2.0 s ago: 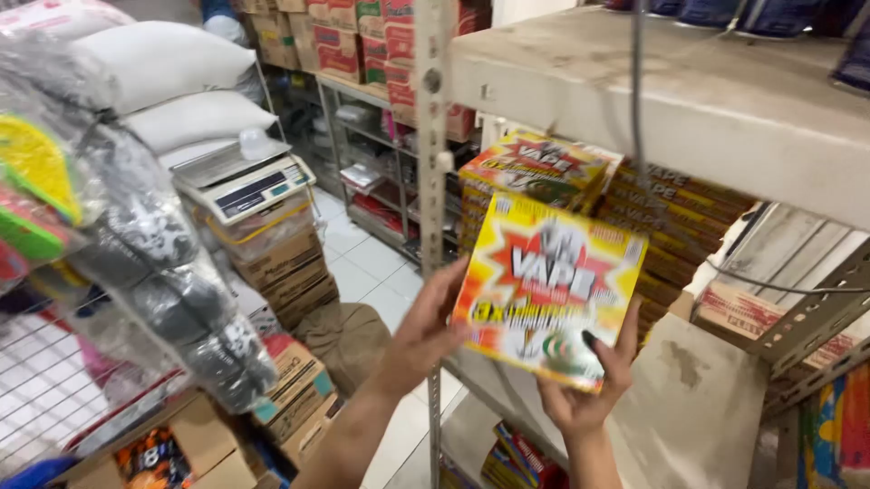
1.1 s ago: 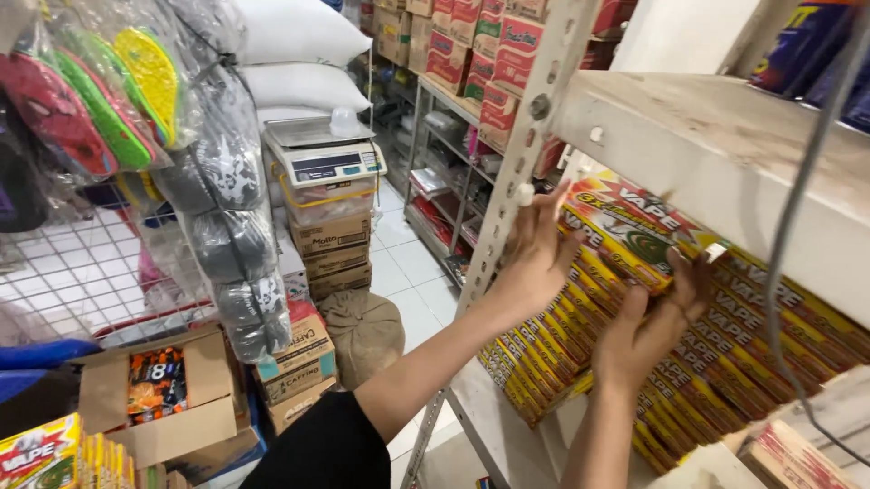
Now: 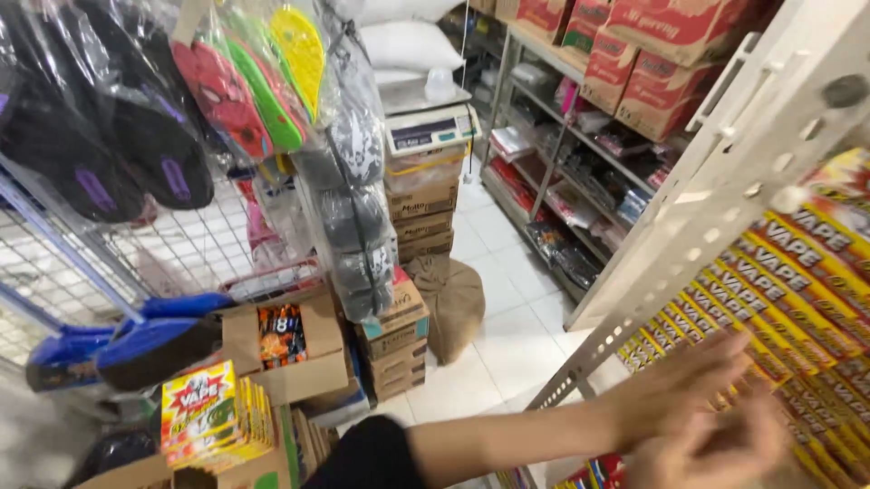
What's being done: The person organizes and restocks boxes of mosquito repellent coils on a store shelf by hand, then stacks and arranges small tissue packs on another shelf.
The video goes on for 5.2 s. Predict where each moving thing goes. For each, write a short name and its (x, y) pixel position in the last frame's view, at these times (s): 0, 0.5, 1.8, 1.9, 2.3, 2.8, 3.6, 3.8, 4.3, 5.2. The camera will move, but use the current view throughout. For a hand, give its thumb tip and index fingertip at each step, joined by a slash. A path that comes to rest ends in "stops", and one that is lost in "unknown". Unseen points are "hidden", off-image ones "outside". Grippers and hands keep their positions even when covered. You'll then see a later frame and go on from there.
yellow VAPE mosquito coil box: (198, 410) (198, 410) outside outside outside outside outside outside outside outside
left hand: (718, 412)/(730, 349) outside/(254, 478) outside outside outside outside outside outside outside (814, 430)/(809, 342)
right hand: (689, 396)/(727, 385) (344, 430)/(341, 412) outside outside outside outside outside outside outside outside

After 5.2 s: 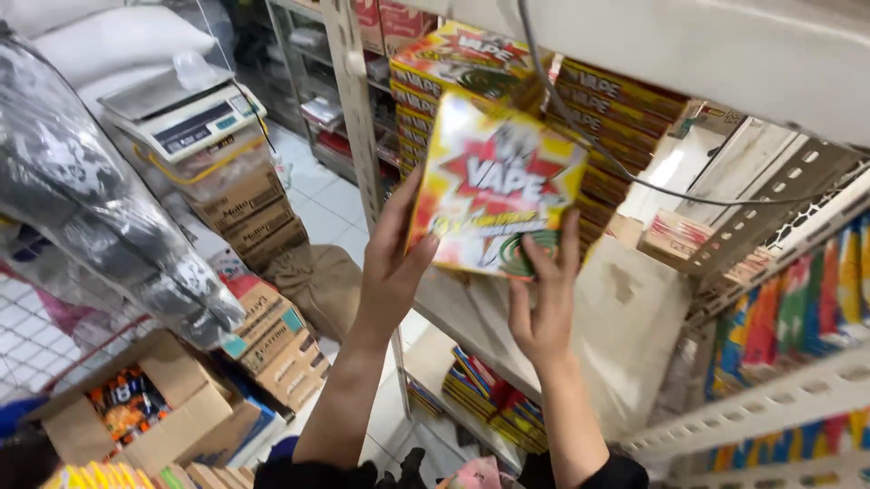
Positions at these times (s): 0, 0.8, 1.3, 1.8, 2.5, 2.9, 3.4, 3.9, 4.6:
yellow VAPE mosquito coil box: (499, 186) (437, 54) (373, 79) stops
yellow VAPE mosquito coil box: outside outside outside outside outside outside outside outside (153, 453)
left hand: (433, 240)/(415, 178) (470, 148)/(442, 81) (425, 398)/(406, 354) outside outside outside outside outside (130, 476)/(130, 461)
right hand: (515, 275)/(532, 238) (490, 124)/(517, 71) (382, 277)/(382, 225) (289, 433)/(277, 413) outside outside outside/(144, 464) (138, 473)/(143, 451) (217, 448)/(221, 423)

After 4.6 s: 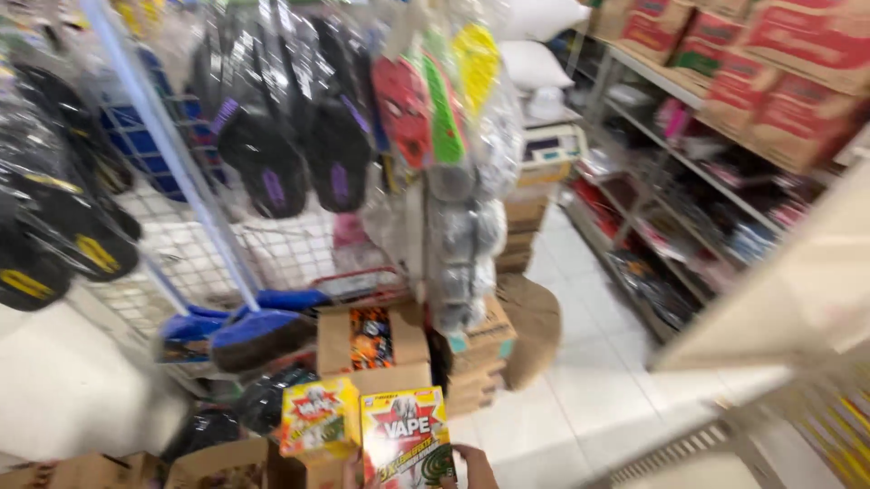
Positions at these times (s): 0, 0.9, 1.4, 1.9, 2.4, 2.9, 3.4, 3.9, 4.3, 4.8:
yellow VAPE mosquito coil box: (405, 437) outside outside outside outside outside stops
yellow VAPE mosquito coil box: (314, 414) (314, 414) (314, 414) (314, 414) (314, 414) (314, 414) (314, 414) (314, 414) (326, 432) (333, 459)
left hand: (372, 439)/(366, 418) outside/(628, 470) outside outside outside outside outside outside (319, 469)/(294, 469) outside/(311, 486)
right hand: (439, 463)/(448, 439) outside outside outside outside outside outside outside/(370, 482) (360, 471)/(364, 431) (378, 468)/(383, 451)

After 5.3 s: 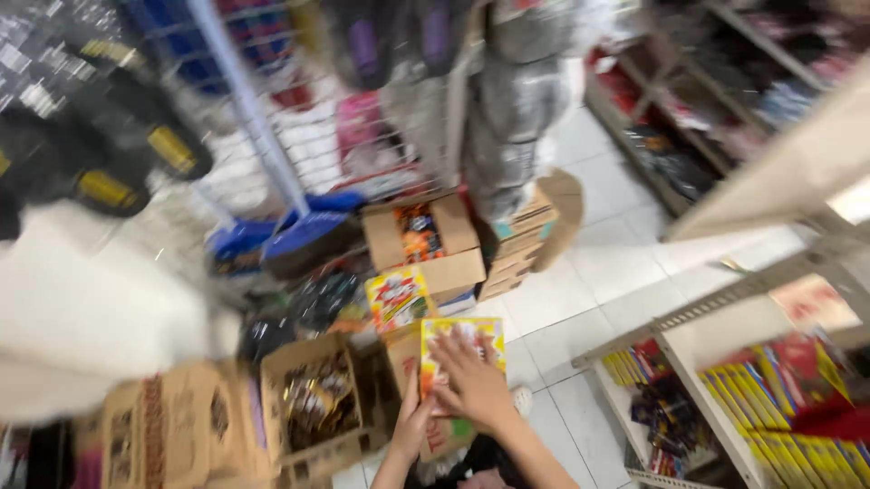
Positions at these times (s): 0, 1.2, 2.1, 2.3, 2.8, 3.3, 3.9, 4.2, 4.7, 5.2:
yellow VAPE mosquito coil box: (462, 360) outside outside outside outside stops
yellow VAPE mosquito coil box: (398, 299) (398, 299) (398, 299) (398, 299) (398, 299) (398, 299) (398, 299) (423, 311) (451, 328) (623, 350)
left hand: (432, 394)/(418, 365) outside outside outside outside (570, 384)/(557, 359) (419, 373)/(399, 360) (425, 347)/(412, 341) (429, 353)/(426, 352) (573, 375)/(553, 348)
right hand: (434, 386)/(432, 341) outside outside outside outside (679, 350)/(661, 334) (471, 339)/(466, 316) (454, 341)/(456, 321) (483, 341)/(483, 336) (601, 372)/(617, 331)

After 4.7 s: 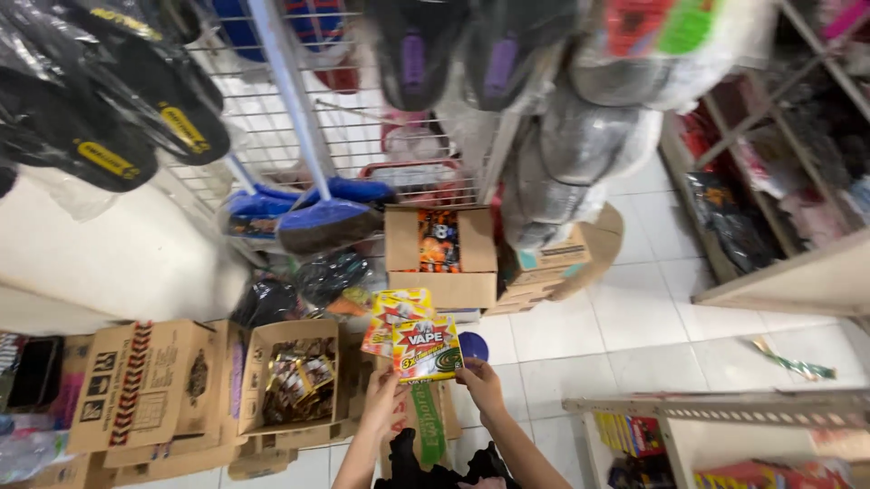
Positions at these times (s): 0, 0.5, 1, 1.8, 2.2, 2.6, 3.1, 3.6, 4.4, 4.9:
yellow VAPE mosquito coil box: (427, 349) (602, 451) outside outside outside outside outside outside stops
yellow VAPE mosquito coil box: (394, 316) (394, 316) (394, 316) (394, 316) (394, 316) (394, 316) (394, 316) (394, 316) (412, 316) (427, 340)
left hand: (399, 366)/(398, 362) (539, 444)/(528, 403) outside outside outside outside outside (534, 477)/(524, 448) (389, 344)/(365, 317) (399, 357)/(407, 343)
right hand: (459, 368)/(462, 361) (566, 463)/(599, 423) outside outside outside outside outside outside (446, 349)/(452, 344) (459, 373)/(446, 375)

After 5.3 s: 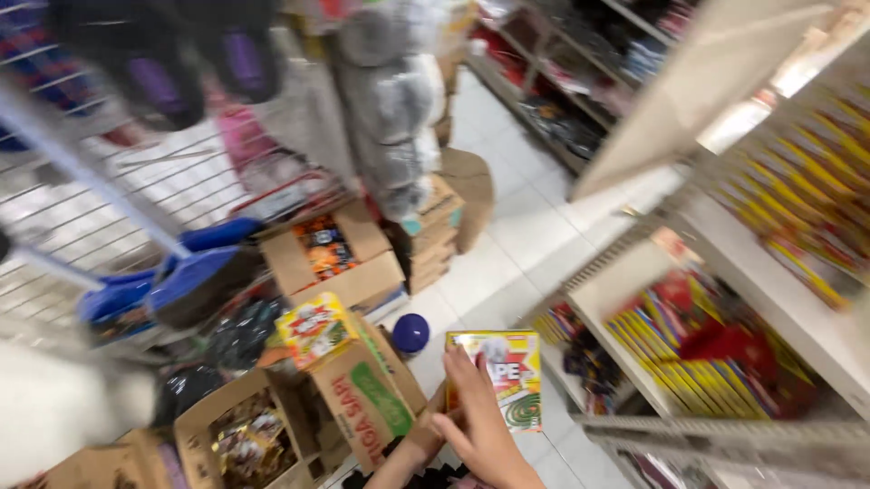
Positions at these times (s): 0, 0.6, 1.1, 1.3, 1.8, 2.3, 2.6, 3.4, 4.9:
yellow VAPE mosquito coil box: (493, 380) (708, 446) (817, 336) outside (858, 235) (854, 232) (855, 246) hidden hidden
yellow VAPE mosquito coil box: (315, 329) (315, 329) (315, 329) (315, 329) (315, 329) (315, 329) (315, 329) (315, 329) (317, 356)
left hand: (458, 410)/(457, 371) (624, 446)/(625, 409) (710, 330)/(697, 294) (767, 295)/(759, 251) (757, 308)/(769, 263) (750, 293)/(756, 252) (668, 380)/(649, 347) outside (314, 373)/(303, 372)
right hand: (442, 416)/(461, 358) (635, 482)/(670, 438) (756, 385)/(855, 383) (802, 337)/outside (797, 290)/(839, 276) (793, 283)/(852, 263) (814, 326)/(828, 318) (487, 442)/(465, 427) (348, 334)/(340, 337)

